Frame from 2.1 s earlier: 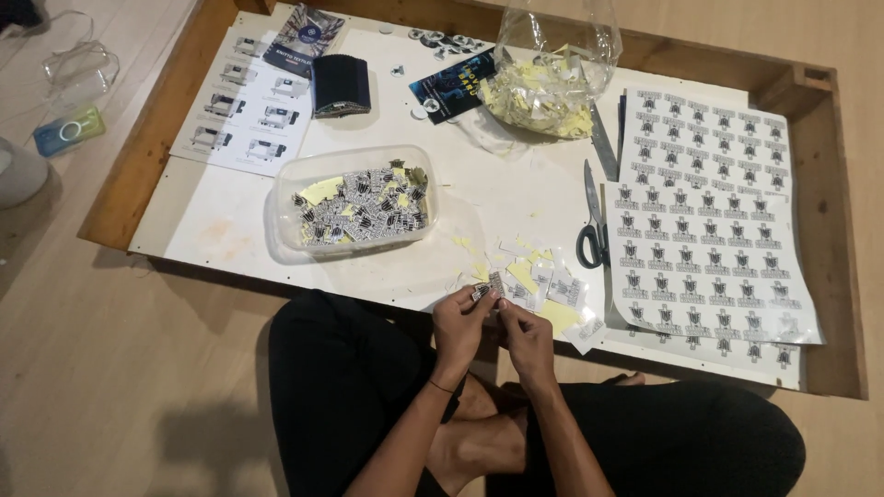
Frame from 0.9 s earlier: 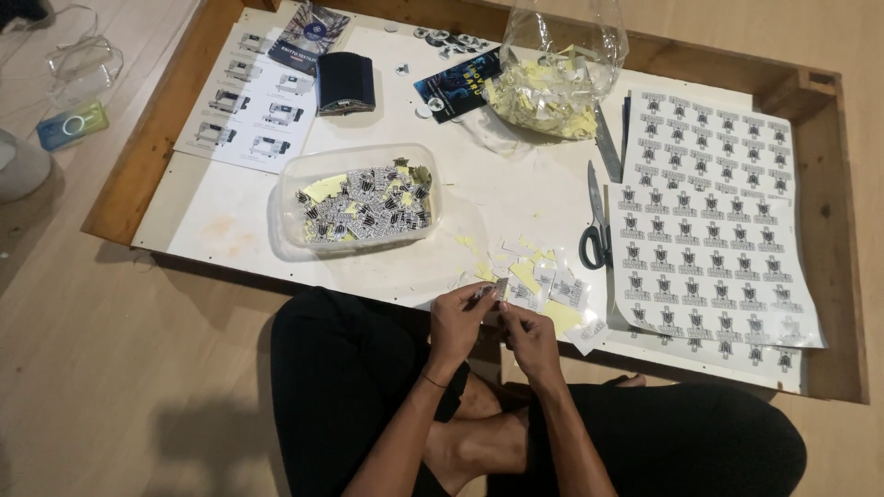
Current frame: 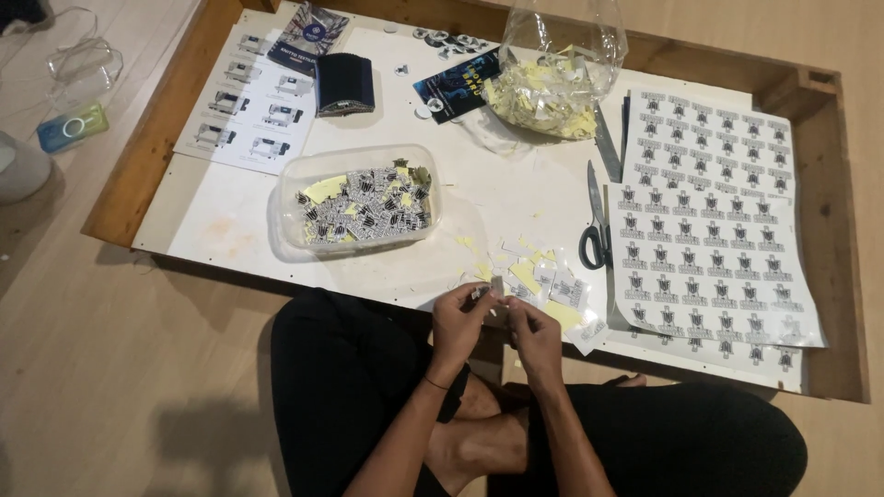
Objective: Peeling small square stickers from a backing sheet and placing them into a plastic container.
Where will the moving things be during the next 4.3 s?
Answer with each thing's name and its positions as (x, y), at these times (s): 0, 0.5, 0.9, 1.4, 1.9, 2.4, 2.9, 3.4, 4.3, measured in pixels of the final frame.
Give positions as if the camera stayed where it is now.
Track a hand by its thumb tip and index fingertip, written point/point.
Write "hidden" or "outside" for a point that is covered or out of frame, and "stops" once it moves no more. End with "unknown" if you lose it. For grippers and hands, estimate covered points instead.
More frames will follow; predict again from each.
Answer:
small black-and-white logo sticker: (490, 289) (507, 297) (512, 294) (510, 295) (513, 300) (491, 287) (490, 286) (493, 286) (495, 302)
slim black craft knife: hidden (526, 344) (528, 344) (526, 343) (529, 339) (509, 323) stops
left hand: (495, 292)/(492, 287) (497, 297)/(494, 287) (506, 304)/(503, 287) (505, 306)/(504, 291) (506, 307)/(500, 294) (494, 297)/(487, 270) (493, 294)/(481, 271) (495, 294)/(482, 271) (495, 296)/(481, 292)
right hand: (511, 305)/(499, 305) (519, 302)/(515, 307) (528, 300)/(524, 302) (526, 297)/(520, 298) (528, 295)/(521, 298) (515, 303)/(503, 299) (511, 306)/(498, 298) (512, 303)/(496, 307) (512, 304)/(502, 295)

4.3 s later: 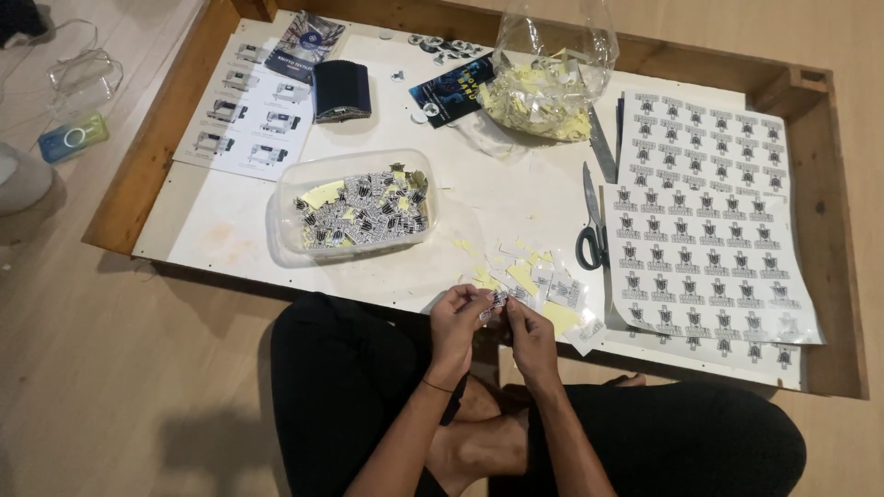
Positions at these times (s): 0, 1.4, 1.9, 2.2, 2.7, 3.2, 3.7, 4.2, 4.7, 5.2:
small black-and-white logo sticker: (495, 304) (504, 307) (505, 307) (508, 312) (477, 290) (502, 291) (492, 284) stops
slim black craft knife: (507, 329) hidden hidden (534, 314) (533, 314) (531, 314) (505, 328) stops
left hand: (494, 298)/(480, 294) (501, 305)/(495, 300) (501, 304)/(496, 298) (504, 306)/(503, 297) (482, 287)/(474, 281) (504, 300)/(493, 289) (490, 290)/(485, 280) stops
right hand: (511, 305)/(501, 297) (516, 303)/(507, 293) (517, 303)/(507, 294) (517, 298)/(518, 292) (495, 314)/(492, 312) (512, 306)/(509, 304) (505, 306)/(490, 313) (505, 302)/(490, 318) (506, 304)/(492, 314) (508, 306)/(494, 311)

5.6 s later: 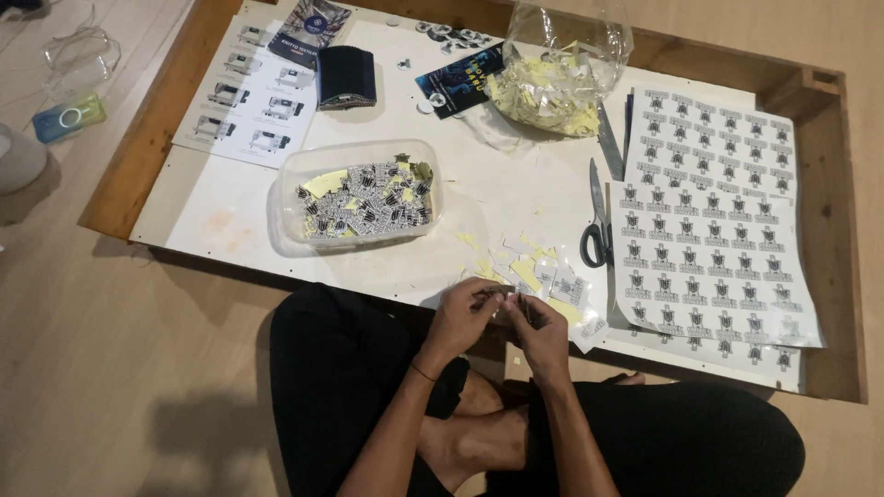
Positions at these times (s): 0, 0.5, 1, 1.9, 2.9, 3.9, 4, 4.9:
small black-and-white logo sticker: (504, 293) (508, 286) (499, 276) (502, 279) (511, 293) (507, 287) (505, 284) (498, 274)
slim black craft knife: (526, 312) (524, 332) (508, 326) (507, 326) (541, 326) (530, 326) (531, 326) (510, 325)
left hand: (501, 295)/(503, 290) (498, 294)/(505, 278) (495, 292)/(499, 272) (493, 291)/(501, 272) (500, 301)/(511, 291) (499, 294)/(497, 292) (491, 289)/(493, 287) (490, 290)/(498, 276)
right hand: (503, 305)/(505, 303) (516, 297)/(506, 303) (509, 305)/(491, 303) (506, 304)/(490, 316) (519, 300)/(518, 302) (506, 302)/(501, 313) (515, 301)/(506, 304) (512, 306)/(500, 296)

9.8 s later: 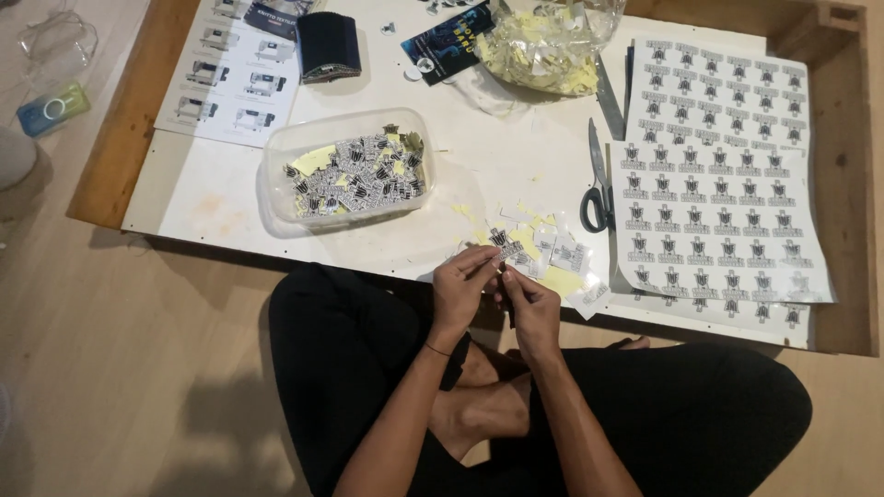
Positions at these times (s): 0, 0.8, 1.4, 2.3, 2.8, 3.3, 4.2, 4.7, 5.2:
slim black craft knife: (507, 298) (507, 298) (510, 299) (509, 298) (520, 287) (539, 287) stops
right hand: (507, 276)/(508, 264) (504, 275)/(506, 264) (505, 278)/(504, 268) (503, 277)/(502, 265) (502, 275)/(511, 257) (519, 269)/(521, 268) (517, 267)/(517, 275) stops

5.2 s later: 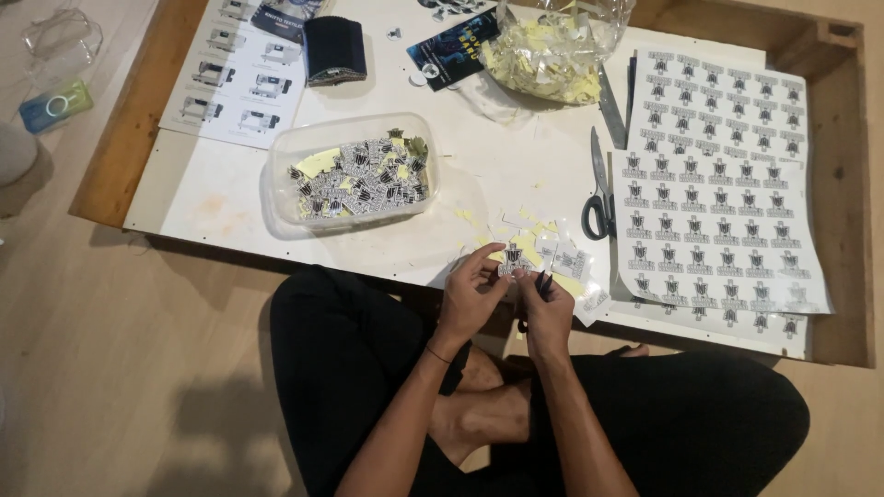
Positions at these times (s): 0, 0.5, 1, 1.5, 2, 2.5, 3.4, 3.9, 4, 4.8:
slim black craft knife: (539, 291) (540, 291) (540, 291) (512, 304) (507, 300) stops
left hand: (507, 277)/(502, 245) (505, 277)/(500, 243) (503, 272)/(500, 251) (498, 262)/(500, 254) (499, 267)/(499, 258) (499, 268)/(498, 257) (500, 268)/(498, 258) (495, 267)/(501, 256) stops
right hand: (517, 273)/(518, 285) (518, 270)/(520, 284) (518, 272)/(520, 283) (519, 275)/(501, 269) (511, 278)/(492, 287) (509, 279)/(493, 280) stops

